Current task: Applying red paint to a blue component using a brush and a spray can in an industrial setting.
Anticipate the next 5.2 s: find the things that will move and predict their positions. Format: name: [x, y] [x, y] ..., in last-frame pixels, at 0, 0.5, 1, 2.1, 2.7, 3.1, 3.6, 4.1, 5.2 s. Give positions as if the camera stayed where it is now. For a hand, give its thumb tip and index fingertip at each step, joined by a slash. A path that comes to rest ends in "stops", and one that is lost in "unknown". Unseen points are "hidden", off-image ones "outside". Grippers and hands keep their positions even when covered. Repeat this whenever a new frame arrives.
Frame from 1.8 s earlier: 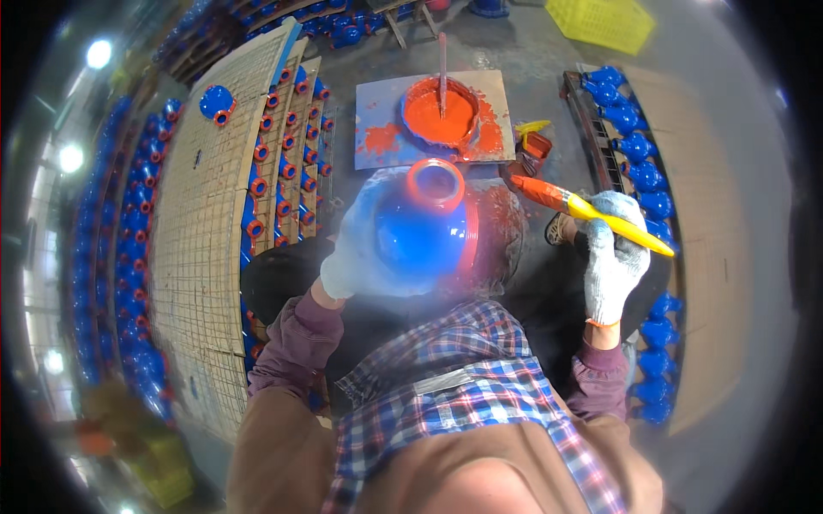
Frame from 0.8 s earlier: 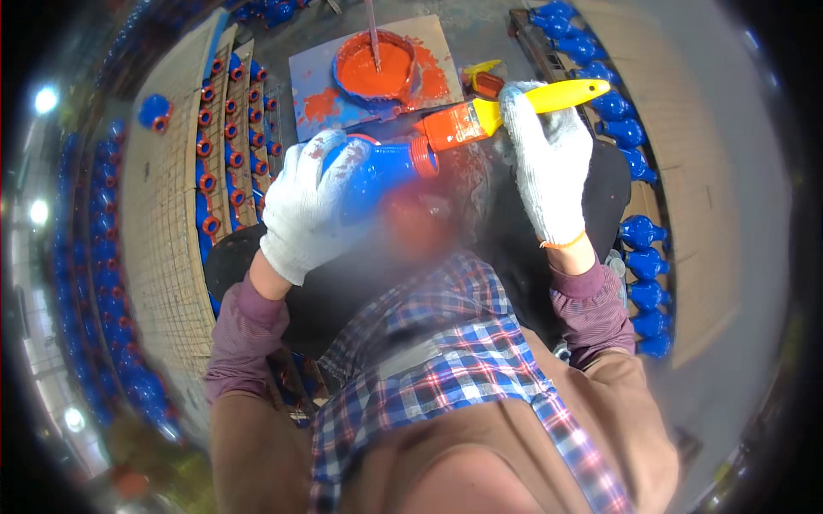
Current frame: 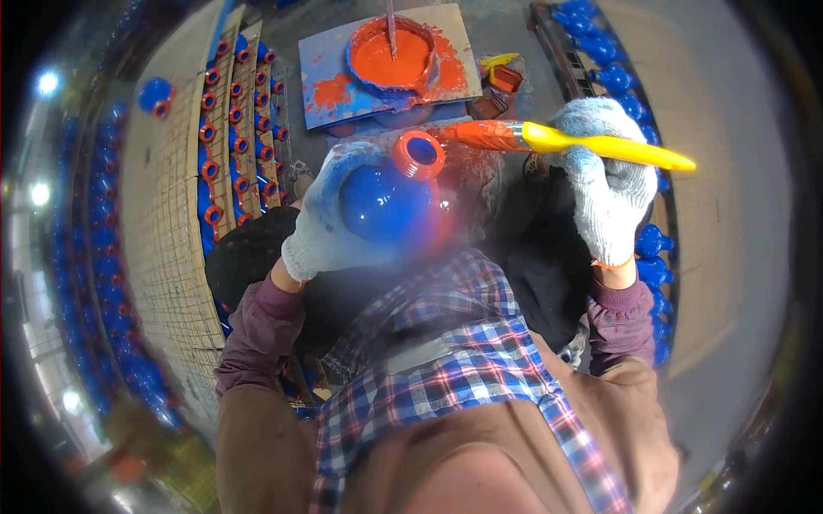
blue valve casting: [390, 199] [360, 183] [358, 160] [367, 148] [364, 158] [362, 192] [372, 192] [337, 171] [140, 349]
yellow-handled paintbrush: [559, 141] [571, 143] [505, 242] [473, 254] [545, 260] [568, 212] [485, 187] [473, 209] [330, 73]
left hand: [396, 242]/[380, 157] [310, 149]/[374, 142] [315, 140]/[359, 127] [308, 140]/[355, 121] [324, 132]/[390, 128] [274, 171]/[370, 136] [286, 172]/[350, 141] [274, 159]/[342, 129] [143, 337]/[128, 344]
right hand: [562, 155]/[565, 123] [579, 149]/[587, 124] [502, 250]/[501, 243] [452, 254]/[459, 241] [531, 265]/[544, 261] [560, 220]/[587, 206] [483, 203]/[484, 178] [467, 226]/[475, 206] [310, 91]/[304, 74]

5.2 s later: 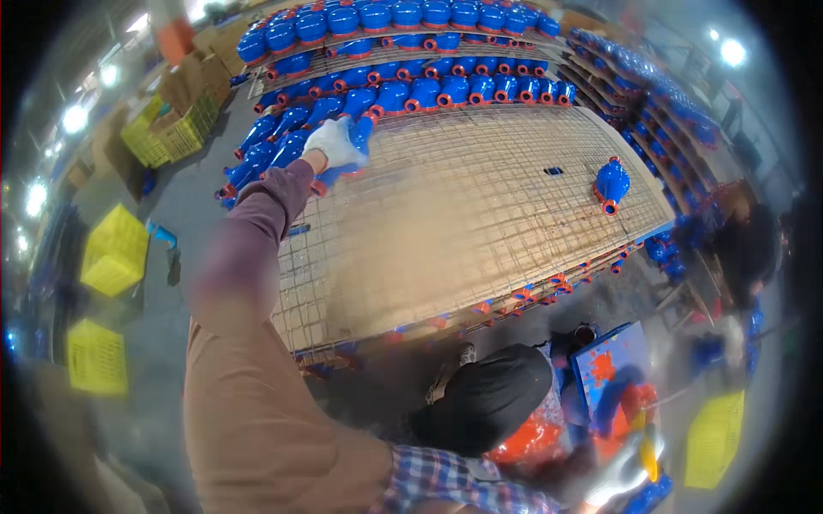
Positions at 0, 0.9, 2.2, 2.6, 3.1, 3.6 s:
yellow-handled paintbrush: [647, 450] [644, 502] outside outside outside outside
left hand: [364, 161]/[347, 127] [407, 182]/[398, 168] [579, 331]/[595, 325] [586, 358]/[603, 349] [584, 383]/[598, 373] [576, 384]/[592, 378]
right hand: [639, 435]/[648, 431] [636, 504]/[659, 499] outside outside outside outside

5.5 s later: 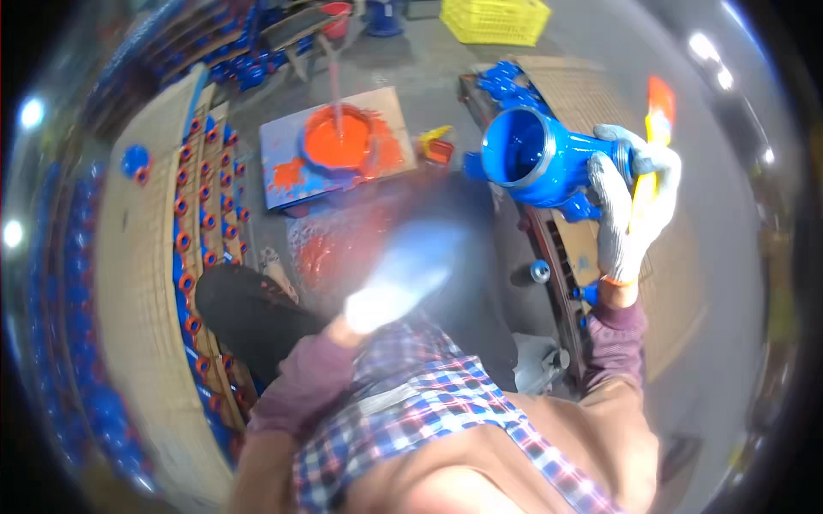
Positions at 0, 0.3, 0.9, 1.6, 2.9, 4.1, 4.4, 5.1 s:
blue valve casting: [547, 161] [367, 207] [266, 212] [280, 253] [358, 259] [329, 233] [343, 241] [335, 258]
yellow-handled paintbrush: [653, 154] [499, 200] [440, 180] [384, 138] [386, 167] [449, 192] [385, 135] [409, 181]
left hand: [423, 270]/[438, 240] [342, 209]/[401, 176] [223, 212]/[252, 193] [223, 249]/[267, 233] [355, 300]/[378, 288] [290, 225]/[325, 210] [348, 271]/[328, 215] [346, 283]/[331, 239]
right hand: [596, 169]/[632, 168] [431, 244]/[487, 222] [487, 161]/[443, 163] [373, 143]/[384, 137] [381, 163]/[383, 159] [445, 197]/[434, 179] [382, 117]/[391, 120] [399, 193]/[397, 179]

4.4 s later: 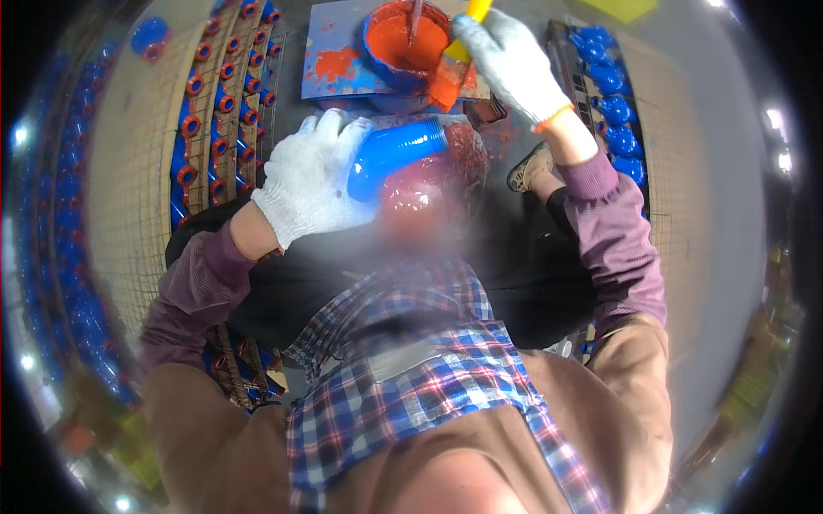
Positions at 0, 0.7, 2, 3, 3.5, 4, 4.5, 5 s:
blue valve casting: [375, 161] [360, 177] [386, 182] [374, 207] [365, 179] [390, 202] [384, 177] [373, 179]
yellow-handled paintbrush: [460, 49] [483, 115] [559, 99] [492, 133] [507, 129] [547, 148] [553, 175] [514, 144]
left hand: [372, 196]/[364, 124] [366, 210]/[360, 151] [350, 132]/[391, 140] [380, 220]/[387, 168] [372, 169]/[427, 166] [377, 256]/[395, 145] [374, 211]/[381, 139] [364, 214]/[374, 147]
right hand: [464, 27]/[470, 34] [467, 125]/[469, 107] [562, 98]/[559, 83] [487, 138]/[487, 123] [510, 142]/[514, 119] [564, 159]/[560, 138] [550, 174]/[560, 156] [515, 145]/[519, 126]

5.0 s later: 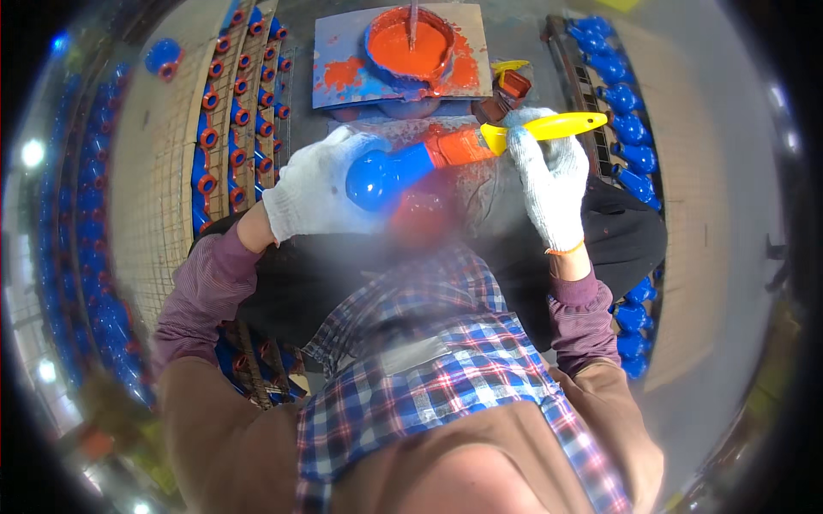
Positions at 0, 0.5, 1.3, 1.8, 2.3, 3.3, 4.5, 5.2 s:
blue valve casting: [383, 177] [395, 196] [383, 165] [371, 138] [329, 130] [99, 267] [98, 283] [58, 298]
yellow-handled paintbrush: [514, 134] [524, 122] [504, 193] [493, 219] [515, 175] [399, 27] [352, 27] [391, 16]
left hand: [376, 211]/[383, 146] [337, 156]/[402, 168] [328, 135]/[387, 127] [322, 118]/[369, 104] [271, 110]/[321, 87] [80, 279]/[85, 253] [95, 277]/[88, 284] [53, 305]/[49, 287]
right hand: [515, 134]/[517, 116] [527, 126]/[530, 106] [492, 199]/[504, 180] [486, 226]/[488, 215] [510, 181]/[521, 165] [390, 38]/[403, 14] [366, 39]/[361, 14] [405, 28]/[400, 3]

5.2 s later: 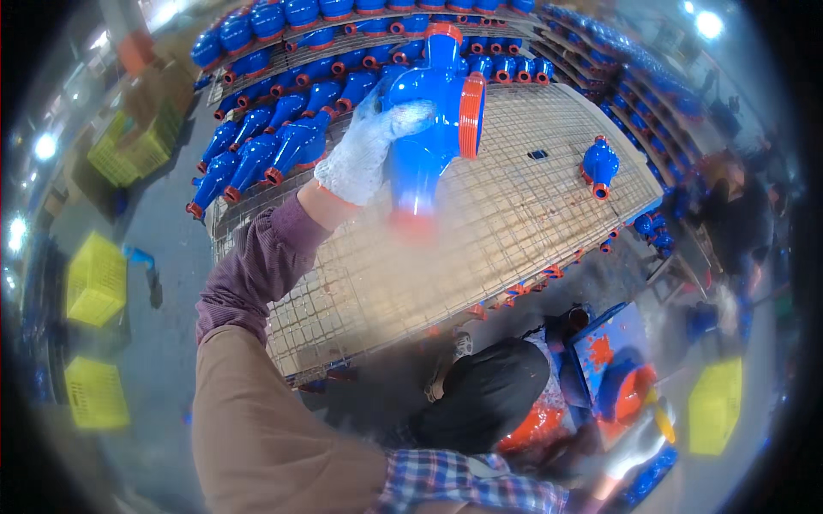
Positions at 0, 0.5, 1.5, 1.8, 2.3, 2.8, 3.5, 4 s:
blue valve casting: [428, 118] [433, 144] [550, 229] [603, 283] [578, 316] [610, 312] [594, 306] [595, 307]
yellow-handled paintbrush: [660, 414] [659, 414] [649, 430] [653, 435] [600, 403] [591, 371] stops
left hand: [428, 113]/[434, 88] [417, 105]/[443, 109] [556, 176]/[563, 201] [617, 233]/[628, 281] [579, 278]/[599, 302] [608, 289]/[615, 292] [583, 275]/[602, 280] [582, 277]/[602, 283]
right hand: [652, 413]/[664, 404] [648, 415]/[662, 404] [637, 437]/[650, 428] [640, 435]/[651, 434] [597, 412]/[597, 406] [583, 376]/[582, 373] [603, 387]/[598, 386] unknown

